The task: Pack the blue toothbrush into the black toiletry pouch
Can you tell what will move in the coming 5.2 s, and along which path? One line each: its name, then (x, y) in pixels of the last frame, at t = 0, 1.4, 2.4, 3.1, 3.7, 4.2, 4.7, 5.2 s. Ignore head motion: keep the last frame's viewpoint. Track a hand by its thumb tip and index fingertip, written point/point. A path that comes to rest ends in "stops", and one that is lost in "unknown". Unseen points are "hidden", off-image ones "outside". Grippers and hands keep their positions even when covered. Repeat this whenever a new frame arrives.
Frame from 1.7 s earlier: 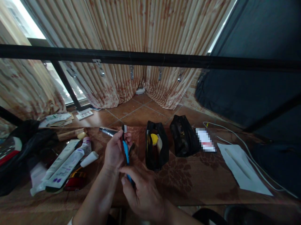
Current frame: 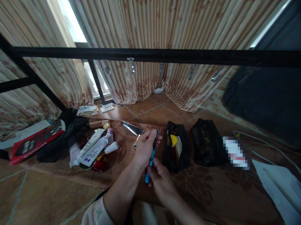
left hand: (158, 130)/(160, 134) (154, 128)/(157, 134) (151, 127)/(157, 133) (154, 128)/(157, 133) (154, 127)/(158, 132) (152, 126)/(157, 132) stops

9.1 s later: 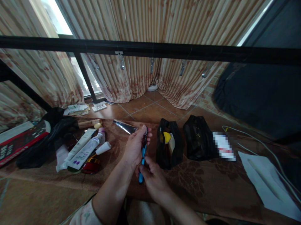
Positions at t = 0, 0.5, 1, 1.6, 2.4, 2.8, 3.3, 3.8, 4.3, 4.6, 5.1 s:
blue and black toothbrush: (143, 155) (143, 155) (143, 155) (143, 156) (147, 153) (188, 135) (175, 143) stops
left hand: (147, 126)/(151, 131) (145, 125)/(151, 131) (145, 124)/(151, 131) (151, 127)/(150, 135) (153, 130)/(156, 129) (165, 140)/(161, 135) (162, 144)/(160, 135) stops
right hand: (140, 165)/(136, 166) (138, 167)/(135, 166) (138, 167)/(135, 166) (138, 168)/(135, 168) (140, 163)/(137, 163) (179, 137)/(175, 135) (171, 142)/(179, 132) (174, 143)/(175, 136) (180, 139)/(184, 130) (178, 139)/(179, 128) (174, 139)/(176, 131)

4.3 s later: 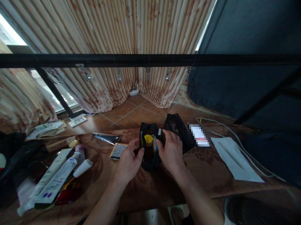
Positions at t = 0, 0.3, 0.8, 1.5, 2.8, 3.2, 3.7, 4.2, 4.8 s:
blue and black toothbrush: (156, 146) (158, 146) (159, 146) (158, 148) (159, 143) (165, 139) (162, 139) stops
left hand: (144, 148)/(143, 140) (143, 149)/(142, 141) (144, 149)/(142, 141) (144, 149)/(142, 141) (142, 148)/(143, 140) (143, 146)/(141, 140) (144, 153)/(142, 138) (141, 156)/(142, 138) (141, 156)/(143, 138)
right hand: (160, 139)/(163, 130) (158, 140)/(158, 130) (155, 141)/(156, 133) (160, 138)/(153, 137) (167, 135)/(162, 131) (176, 131)/(175, 127) (175, 131)/(173, 127) (174, 136)/(167, 130) (170, 134)/(162, 129)

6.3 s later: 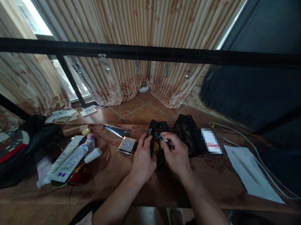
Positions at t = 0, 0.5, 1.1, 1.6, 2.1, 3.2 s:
right hand: (164, 142)/(161, 140) (161, 146)/(156, 141) (163, 149)/(155, 142) (163, 148)/(152, 144) (160, 147)/(152, 144) (161, 154)/(154, 147)

